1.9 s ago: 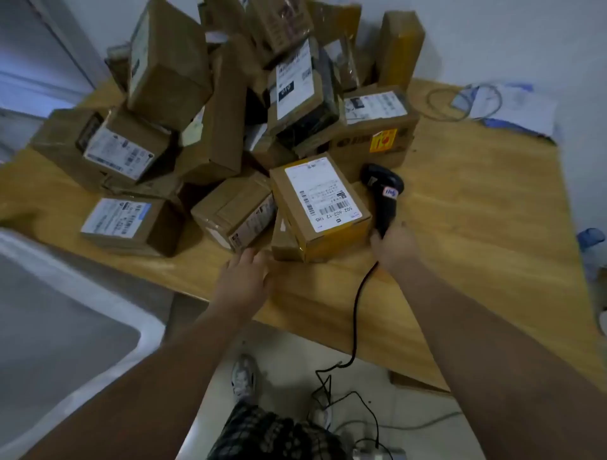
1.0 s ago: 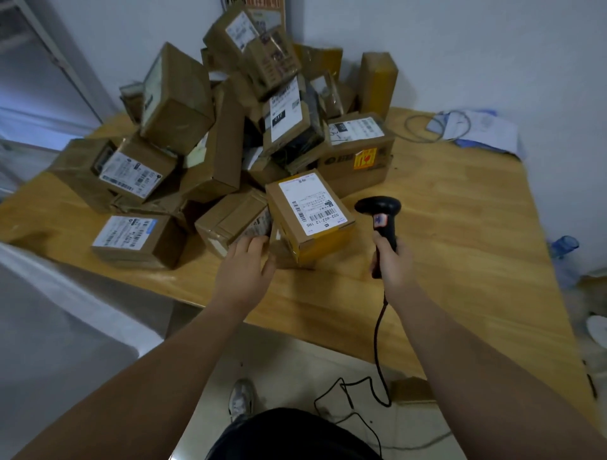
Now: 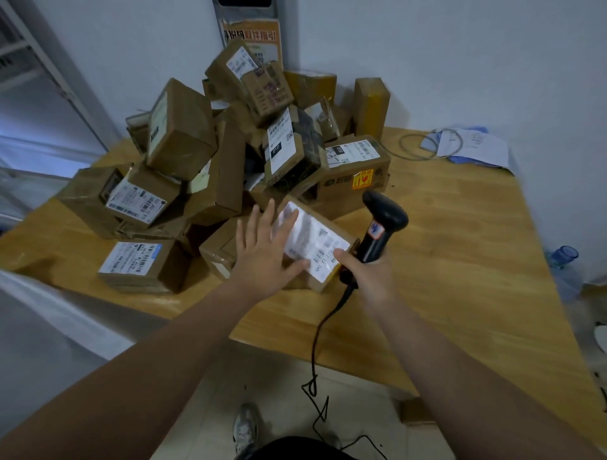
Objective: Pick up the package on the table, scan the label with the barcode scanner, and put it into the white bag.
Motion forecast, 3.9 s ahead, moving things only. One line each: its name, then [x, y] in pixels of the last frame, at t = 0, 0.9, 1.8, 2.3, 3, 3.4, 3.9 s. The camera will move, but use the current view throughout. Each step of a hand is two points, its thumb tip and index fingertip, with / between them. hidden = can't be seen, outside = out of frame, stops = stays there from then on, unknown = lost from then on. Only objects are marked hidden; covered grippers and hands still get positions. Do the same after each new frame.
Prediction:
black barcode scanner: [377, 230] [354, 211] [336, 245] [259, 252] [11, 367] [60, 371] [90, 370]
cardboard box with yellow tape: [311, 243] [273, 208] [266, 209] [220, 224] outside [78, 394] [103, 401]
left hand: [312, 256]/[294, 206] [262, 225]/[247, 217] [267, 226]/[237, 216] [212, 246]/[199, 233] outside [75, 396]/[44, 402] [99, 386]/[80, 385]
right hand: [333, 253]/[352, 239] [327, 216]/[333, 224] [314, 243]/[322, 268] [239, 260]/[246, 270] [30, 386]/[23, 375] [69, 381]/[80, 372] [100, 379]/[106, 374]

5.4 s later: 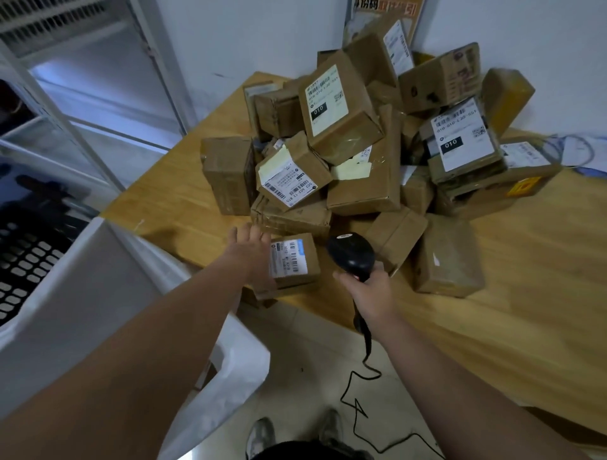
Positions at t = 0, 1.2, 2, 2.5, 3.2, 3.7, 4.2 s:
black barcode scanner: [354, 267] [324, 278] [320, 275] [250, 304] [192, 349] [188, 358] [197, 327]
small box with blue-and-white label: [287, 264] [274, 240] [273, 241] [189, 291] [166, 377] [167, 366] hidden
left hand: [278, 285]/[266, 233] [273, 257]/[251, 228] [274, 255]/[251, 229] [199, 307]/[176, 283] [185, 379]/[159, 382] [174, 377]/[152, 397] [169, 345]/[162, 343]
right hand: [335, 271]/[349, 270] [300, 278]/[306, 283] [299, 277]/[304, 292] [232, 317]/[237, 328] [181, 360]/[189, 355] [178, 369]/[187, 368] [187, 342]/[196, 335]

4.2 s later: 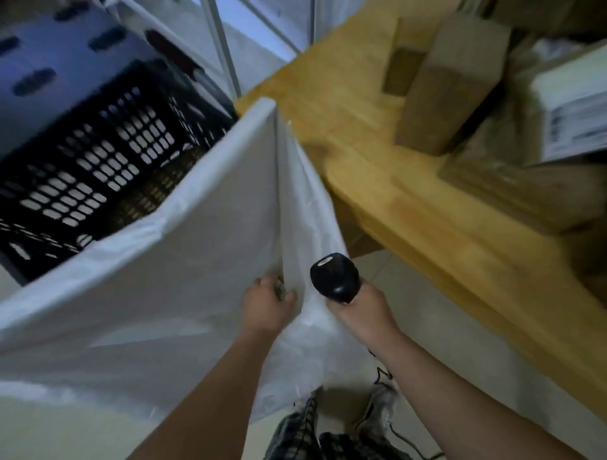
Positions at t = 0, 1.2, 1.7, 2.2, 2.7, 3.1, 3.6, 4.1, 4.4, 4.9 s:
black barcode scanner: [337, 283] [601, 268] [604, 242] outside outside outside outside outside outside outside
small box with white barcode label: [569, 109] [581, 108] [582, 106] [554, 149] outside outside outside [558, 188] [557, 193] [562, 201]
left hand: [293, 288]/[280, 280] [558, 133]/[579, 44] [560, 139]/[570, 65] [590, 107]/[572, 62] outside/[572, 127] outside outside/[596, 168] [591, 217]/[540, 189] [591, 228]/[535, 197] [602, 241]/[535, 203]
right hand: [323, 297]/[332, 292] [559, 274]/[577, 278] [565, 248]/[578, 245] outside outside outside outside outside outside outside

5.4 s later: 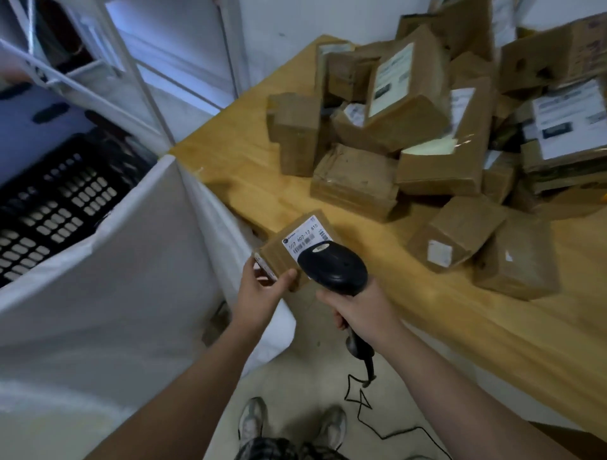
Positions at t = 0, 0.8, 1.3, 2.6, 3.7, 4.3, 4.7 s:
black barcode scanner: [339, 280] [224, 309] [224, 310] [489, 195] [516, 118] [505, 146] [515, 148]
small box with white barcode label: [295, 249] [192, 330] [192, 328] hidden hidden hidden hidden
cardboard box with pale 010 label: [408, 90] [408, 90] [408, 90] [408, 90] [442, 77] [413, 118] [411, 114]
left hand: [294, 271]/[276, 253] [198, 344]/[185, 322] [192, 330]/[184, 315] [386, 174]/[375, 145] [415, 86]/[406, 86] [415, 127]/[372, 80] [416, 125]/[368, 79]
right hand: [318, 293]/[332, 305] [214, 319]/[218, 314] [217, 319]/[221, 314] [461, 195]/[462, 206] [477, 115]/[495, 97] [477, 139]/[475, 159] [485, 152]/[483, 166]

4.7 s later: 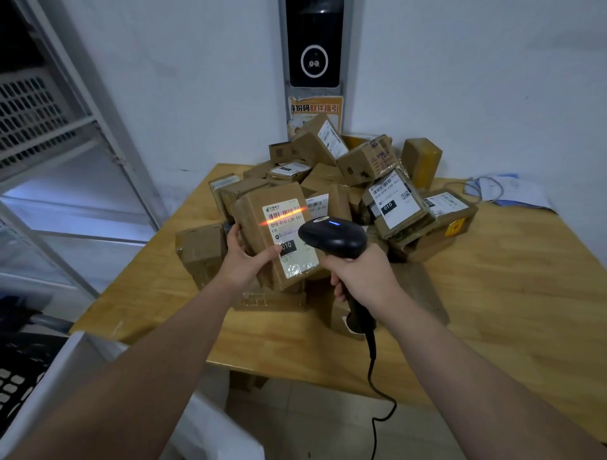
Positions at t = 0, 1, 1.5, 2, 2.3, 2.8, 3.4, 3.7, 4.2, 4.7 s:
black barcode scanner: [340, 252] [243, 390] [197, 423] [206, 443] [203, 436] [208, 429] [281, 338] [360, 302] [367, 244] [371, 241]
cardboard box with pale 010 label: [278, 235] [186, 395] outside [161, 452] outside outside stops
long flat box with yellow note: [328, 204] [328, 204] [328, 204] [328, 204] [328, 204] [328, 204] [328, 204] [328, 204] [323, 229] [324, 218]
left hand: [281, 247]/[238, 220] [185, 418]/[136, 403] outside [181, 445]/[143, 448] [197, 449]/[187, 451] [166, 450]/[162, 455] [212, 343]/[205, 315] [293, 301]/[287, 278] [313, 257]/[300, 249] [308, 246]/[303, 247]
right hand: [323, 261]/[327, 269] [230, 412]/[242, 419] [192, 450]/[192, 417] [214, 456]/[214, 442] [215, 453]/[212, 436] [212, 444]/[214, 419] [278, 359]/[284, 357] [344, 315]/[352, 309] [341, 245]/[362, 237] [344, 246]/[360, 232]

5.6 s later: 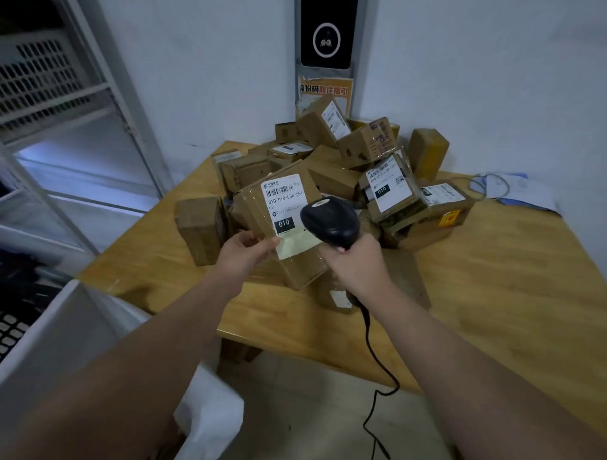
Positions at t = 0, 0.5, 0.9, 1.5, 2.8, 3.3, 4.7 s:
black barcode scanner: [335, 237] [323, 244] [319, 245] [245, 311] [145, 446] [150, 436] [351, 297]
long flat box with yellow note: [288, 225] [279, 228] [275, 229] [227, 290] outside outside hidden
left hand: [278, 239]/[267, 234] [272, 239]/[259, 236] [269, 243]/[256, 238] [218, 312]/[206, 308] outside outside [298, 299]/[297, 277]
right hand: [323, 249]/[333, 255] [305, 251]/[314, 263] [305, 253]/[308, 267] [230, 323]/[239, 333] [138, 458]/[146, 454] [144, 448]/[152, 442] [338, 304]/[348, 303]

